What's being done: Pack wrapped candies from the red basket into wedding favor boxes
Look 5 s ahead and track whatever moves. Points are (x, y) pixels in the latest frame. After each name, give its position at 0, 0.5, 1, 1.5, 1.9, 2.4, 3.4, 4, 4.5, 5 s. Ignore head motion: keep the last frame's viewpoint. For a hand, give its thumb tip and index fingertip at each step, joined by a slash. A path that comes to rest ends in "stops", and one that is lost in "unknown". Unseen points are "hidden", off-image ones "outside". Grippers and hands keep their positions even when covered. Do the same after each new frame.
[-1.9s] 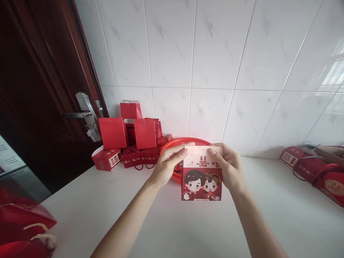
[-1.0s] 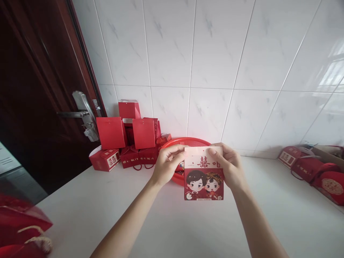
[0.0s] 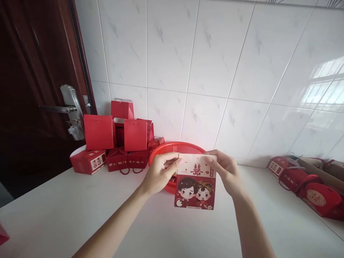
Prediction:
favor box with cartoon couple: (196, 183) (200, 185) (207, 189) (212, 204) (214, 208) (241, 196) (299, 198) stops
plain red favor box with window: (135, 135) (135, 135) (135, 135) (135, 135) (135, 135) (135, 135) (135, 135) (138, 139) (135, 137) (155, 144)
left hand: (187, 159)/(171, 170) (189, 163)/(179, 174) (195, 170)/(196, 169) (208, 186)/(211, 189) (203, 193)/(199, 202) (201, 202)/(202, 206) (143, 174)/(145, 173) (147, 123)/(142, 118) (147, 122)/(141, 125) (138, 127)/(145, 125)
right hand: (206, 156)/(203, 159) (208, 161)/(210, 167) (211, 162)/(211, 169) (214, 182)/(209, 183) (214, 191)/(223, 192) (246, 182)/(247, 188) (239, 183)/(236, 182) unknown

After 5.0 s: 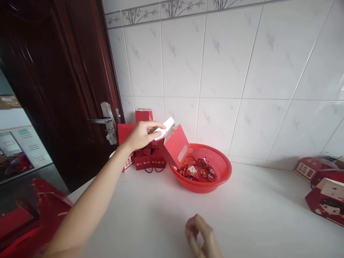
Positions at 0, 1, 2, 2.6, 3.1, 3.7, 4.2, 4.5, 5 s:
plain red favor box with window: (175, 145) (202, 204) (199, 208) stops
left hand: (161, 132)/(165, 129) (197, 180)/(200, 181) (195, 184)/(198, 175) (214, 176)/(214, 170) unknown
right hand: (186, 230)/(187, 236) (205, 215)/(204, 195) (205, 228)/(205, 197) (204, 228)/(203, 199) (204, 229)/(202, 197) (205, 230)/(200, 199) (205, 229)/(200, 196) stops

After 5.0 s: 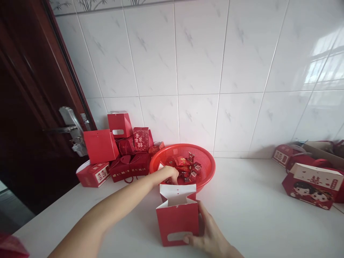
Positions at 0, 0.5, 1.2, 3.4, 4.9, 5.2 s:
left hand: (174, 193)/(171, 187) (171, 183)/(173, 180) (174, 160)/(175, 164) (183, 164)/(183, 162) unknown

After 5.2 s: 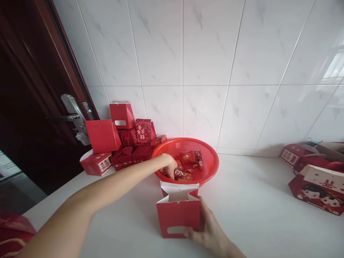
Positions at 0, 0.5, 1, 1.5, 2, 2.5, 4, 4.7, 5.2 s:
plain red favor box with window: (179, 214) (179, 214) (179, 215) (179, 214) (179, 214) (177, 217) (174, 223) stops
red plastic basket: (185, 162) (185, 162) (185, 162) (185, 162) (185, 162) (185, 162) (185, 162) (187, 166) (192, 159)
left hand: (172, 181)/(171, 174) (179, 167)/(184, 163) (176, 168)/(184, 159) (171, 176)/(179, 167) (172, 174)/(170, 171) (185, 181)/(179, 176) (190, 159)/(191, 153) (175, 170)/(177, 156) (182, 163)/(179, 150)
right hand: (184, 234)/(184, 199) (183, 234)/(184, 200) (183, 234)/(184, 203) (184, 230)/(185, 203) (183, 232)/(183, 201) (184, 238)/(183, 200) (188, 158)/(193, 162) (194, 167)/(200, 169) (196, 172)/(200, 172)

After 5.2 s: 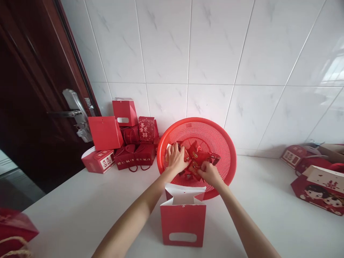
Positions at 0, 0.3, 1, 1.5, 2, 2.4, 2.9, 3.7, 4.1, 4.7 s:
red plastic basket: (196, 158) (198, 156) (188, 162) stops
small red wrapped candy: hidden hidden hidden hidden hidden hidden (195, 154) (196, 161) (196, 157) (195, 153)
left hand: (186, 162)/(183, 148) (187, 156)/(186, 151) (187, 164)/(187, 161) unknown
right hand: (200, 171)/(205, 171) (202, 161)/(206, 163) (206, 141)/(207, 147) (208, 142)/(209, 149) (209, 144)/(210, 147) (212, 146)/(212, 147) (210, 148)/(211, 149) stops

